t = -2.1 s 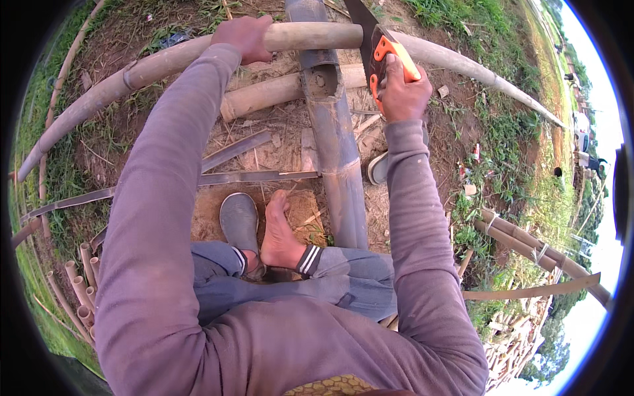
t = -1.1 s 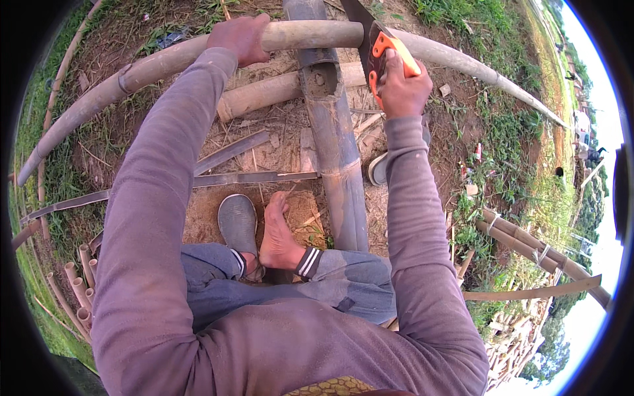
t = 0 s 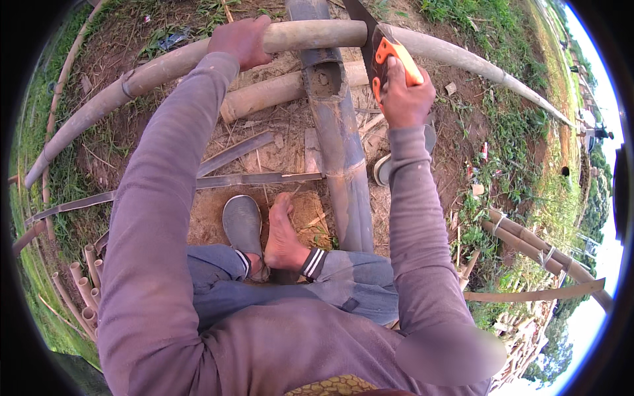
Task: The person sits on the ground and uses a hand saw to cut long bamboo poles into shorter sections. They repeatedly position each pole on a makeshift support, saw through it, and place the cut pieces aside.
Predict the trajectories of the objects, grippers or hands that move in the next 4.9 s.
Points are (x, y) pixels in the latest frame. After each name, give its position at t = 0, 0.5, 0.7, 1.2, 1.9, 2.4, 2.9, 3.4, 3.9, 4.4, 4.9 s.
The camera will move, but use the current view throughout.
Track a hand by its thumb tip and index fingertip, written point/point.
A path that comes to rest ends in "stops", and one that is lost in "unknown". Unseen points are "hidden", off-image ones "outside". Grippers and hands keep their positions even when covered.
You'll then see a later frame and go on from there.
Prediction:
hand saw with orange handle: (377, 45) (381, 87) (366, 42) (370, 30) (372, 101) (368, 71) (386, 104) (375, 178) stops
long bamboo pole: (317, 34) (318, 35) (315, 32) (316, 33) (305, 32) (308, 32) (477, 68) stops
cut bamboo section: hidden hidden hidden hidden hidden hidden (161, 71) (132, 136) (128, 215) (93, 231) (129, 393)
left hand: (263, 53)/(260, 28) (262, 55)/(258, 30) (257, 54)/(252, 30) (263, 55)/(259, 29) (254, 56)/(249, 32) (256, 56)/(251, 31) (259, 55)/(254, 31) (280, 148)/(277, 111) (77, 198)/(97, 166) (98, 354)/(96, 305) outside
right hand: (390, 69)/(392, 77) (390, 120)/(393, 123) (380, 67)/(388, 74) (377, 48)/(385, 54) (381, 143)/(388, 141) (378, 103)/(384, 103) (396, 141)/(404, 141) (420, 165)/(417, 142) (554, 261)/(551, 230) (597, 193)/(583, 159) unknown

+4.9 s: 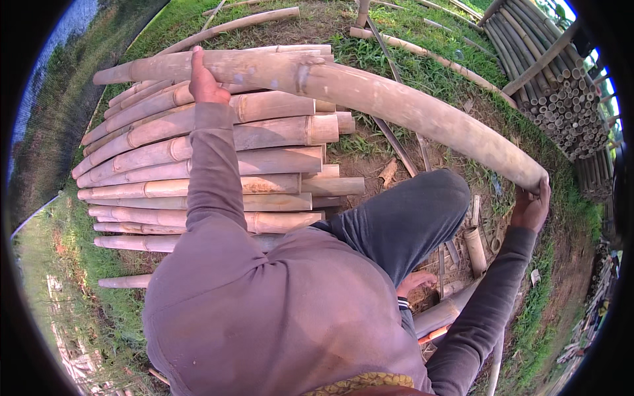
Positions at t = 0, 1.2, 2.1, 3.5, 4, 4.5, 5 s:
hand saw with orange handle: (434, 335) (453, 319) (474, 347) (460, 343) stops
long bamboo pole: (497, 361) (497, 361) (503, 352) (514, 341) (508, 247) (491, 204) (483, 201)
cut bamboo section: (317, 79) (254, 85) hidden hidden hidden hidden hidden
thin bamboo measuring strip: (394, 74) (394, 74) (394, 74) (394, 74) (394, 74) (394, 74) (444, 166)
left hand: (196, 48)/(205, 57) (300, 60)/(287, 59) (501, 278)/(510, 279) (433, 76)/(448, 65) (484, 139)/(484, 147) (450, 88)/(436, 89) (418, 128)/(413, 133)
right hand: (543, 180)/(538, 171) (432, 325)/(429, 329) (450, 344)/(448, 349) (498, 368)/(497, 351) (509, 293)/(494, 279) (510, 289)/(504, 283) (459, 245)/(463, 245)

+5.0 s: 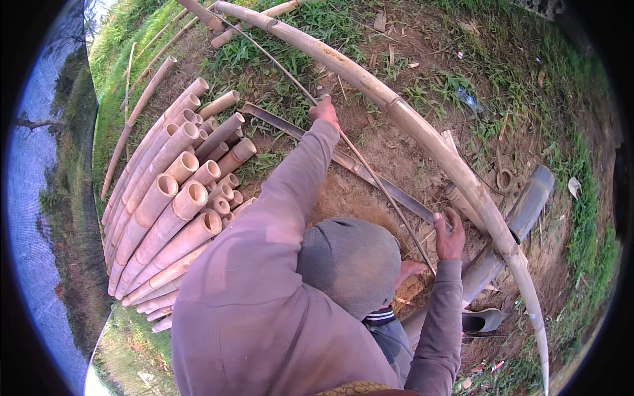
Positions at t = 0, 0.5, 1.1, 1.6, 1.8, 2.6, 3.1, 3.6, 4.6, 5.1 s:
hand saw with orange handle: (475, 335) (475, 335) (475, 335) (475, 335) (475, 335) (475, 335) (477, 349) (459, 344) (452, 352) (443, 352)
long bamboo pole: (436, 144) (436, 144) (436, 144) (436, 144) (436, 144) (497, 236) (504, 243) (507, 243) (501, 233) (499, 228)
thin bamboo measuring strip: (347, 142) (350, 122) (360, 126) (374, 131) (374, 129) (434, 148) (446, 147) (453, 149) (436, 126) (438, 126)
left hand: (325, 93)/(326, 101) (298, 67)/(316, 69) (312, 81)/(327, 80) (323, 83)/(338, 83) (328, 83)/(344, 84) (441, 165)/(458, 155) (440, 155)/(458, 148) (437, 151)/(454, 146) (441, 152)/(455, 144) (446, 154)/(459, 148)
right hand: (438, 218)/(449, 210) (424, 256)/(440, 244) (446, 258)/(463, 245) (460, 265)/(477, 251) (460, 268)/(477, 254) (491, 226)/(507, 220) (467, 333)/(470, 340) (438, 326)/(434, 334) (419, 368)/(420, 364) (416, 363)/(415, 361)

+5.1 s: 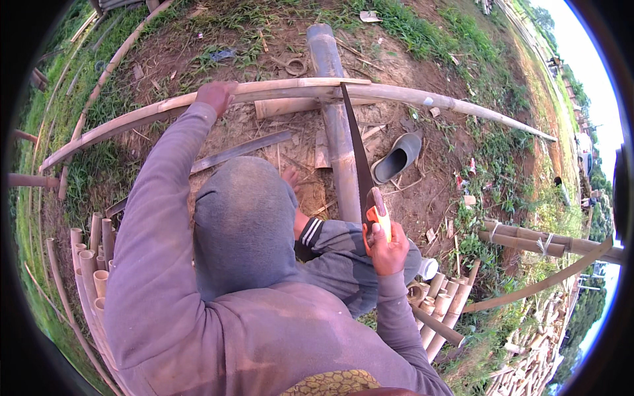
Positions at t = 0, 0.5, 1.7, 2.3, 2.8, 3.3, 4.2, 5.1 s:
hand saw with orange handle: (368, 188) (369, 189) (369, 188) (445, 162) (421, 158) (408, 113) (371, 102) (362, 98)
long bamboo pole: (317, 91) (317, 92) (316, 91) (319, 89) (319, 90) (332, 66) (335, 69) (337, 68)
thin bamboo measuring strip: (220, 91) (219, 92) (222, 91) (227, 126) (241, 122) stops
left hand: (231, 97)/(236, 85) (230, 98)/(234, 84) (231, 97)/(235, 83) (226, 136)/(227, 118) (289, 108)/(298, 82) (300, 75)/(304, 56) (340, 67)/(326, 60) (341, 64)/(324, 58)
right hand: (376, 224)/(376, 226) (379, 225)/(378, 228) (380, 225)/(380, 226) (422, 215)/(438, 203) (420, 208)/(428, 201) (414, 166)/(420, 160) (368, 153)/(375, 149) (362, 143)/(366, 143)

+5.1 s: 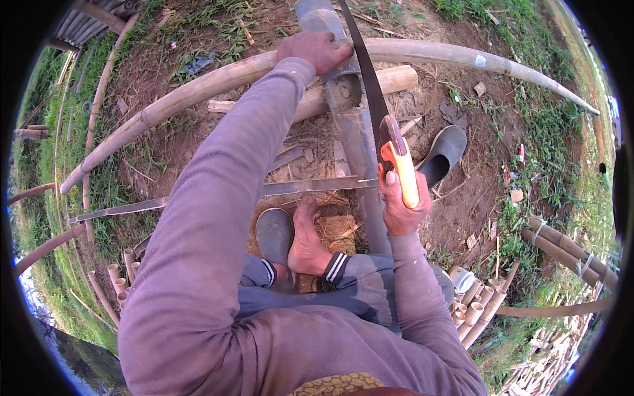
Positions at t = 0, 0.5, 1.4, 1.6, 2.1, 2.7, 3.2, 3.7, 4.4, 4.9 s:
hand saw with orange handle: (384, 121) (386, 125) (375, 82) (374, 74) (374, 68) (367, 51) (373, 70) (382, 126) (367, 41) (370, 56)
long bamboo pole: (347, 50) (340, 53) (327, 52) (323, 52) (321, 54) (323, 52) (323, 52) (317, 53) (327, 52) (328, 51)
left hand: (351, 48)/(326, 41) (353, 48)/(327, 39) (298, 72)/(288, 41) (286, 69)/(283, 51) (290, 67)/(289, 52) (288, 67)/(288, 51) (290, 73)/(289, 56) (286, 70)/(283, 53) (289, 71)/(287, 53) (293, 73)/(290, 50)
right hand: (390, 175)/(396, 170) (391, 183)/(397, 178) (389, 130)/(400, 119) (392, 119)/(403, 103) (392, 107)/(401, 91) (386, 77)/(392, 66) (389, 109)/(400, 96) (395, 171)/(407, 151) (382, 58)/(387, 53) (385, 85)/(395, 73)

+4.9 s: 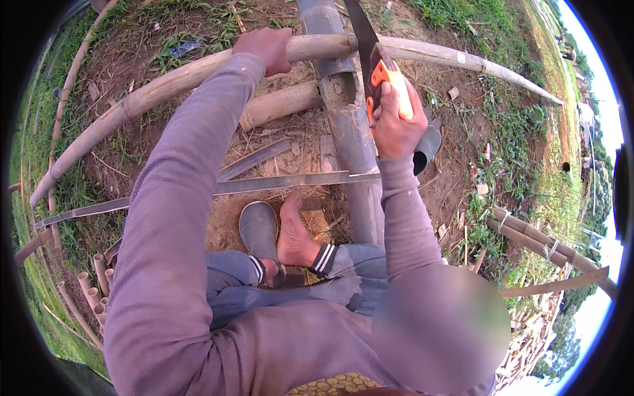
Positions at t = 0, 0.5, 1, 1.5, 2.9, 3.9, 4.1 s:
hand saw with orange handle: (373, 57) (377, 82) (382, 131) (386, 154) (371, 43) (370, 41) (376, 111)
long bamboo pole: (322, 47) (317, 46) (310, 47) (308, 46) (323, 44) (318, 47) (310, 47)
right hand: (386, 86)/(393, 75) (391, 123)/(397, 110) (392, 171)/(400, 152) (394, 208)/(404, 184) (381, 66)/(388, 56) (380, 70)/(385, 63) (386, 162)/(394, 145)

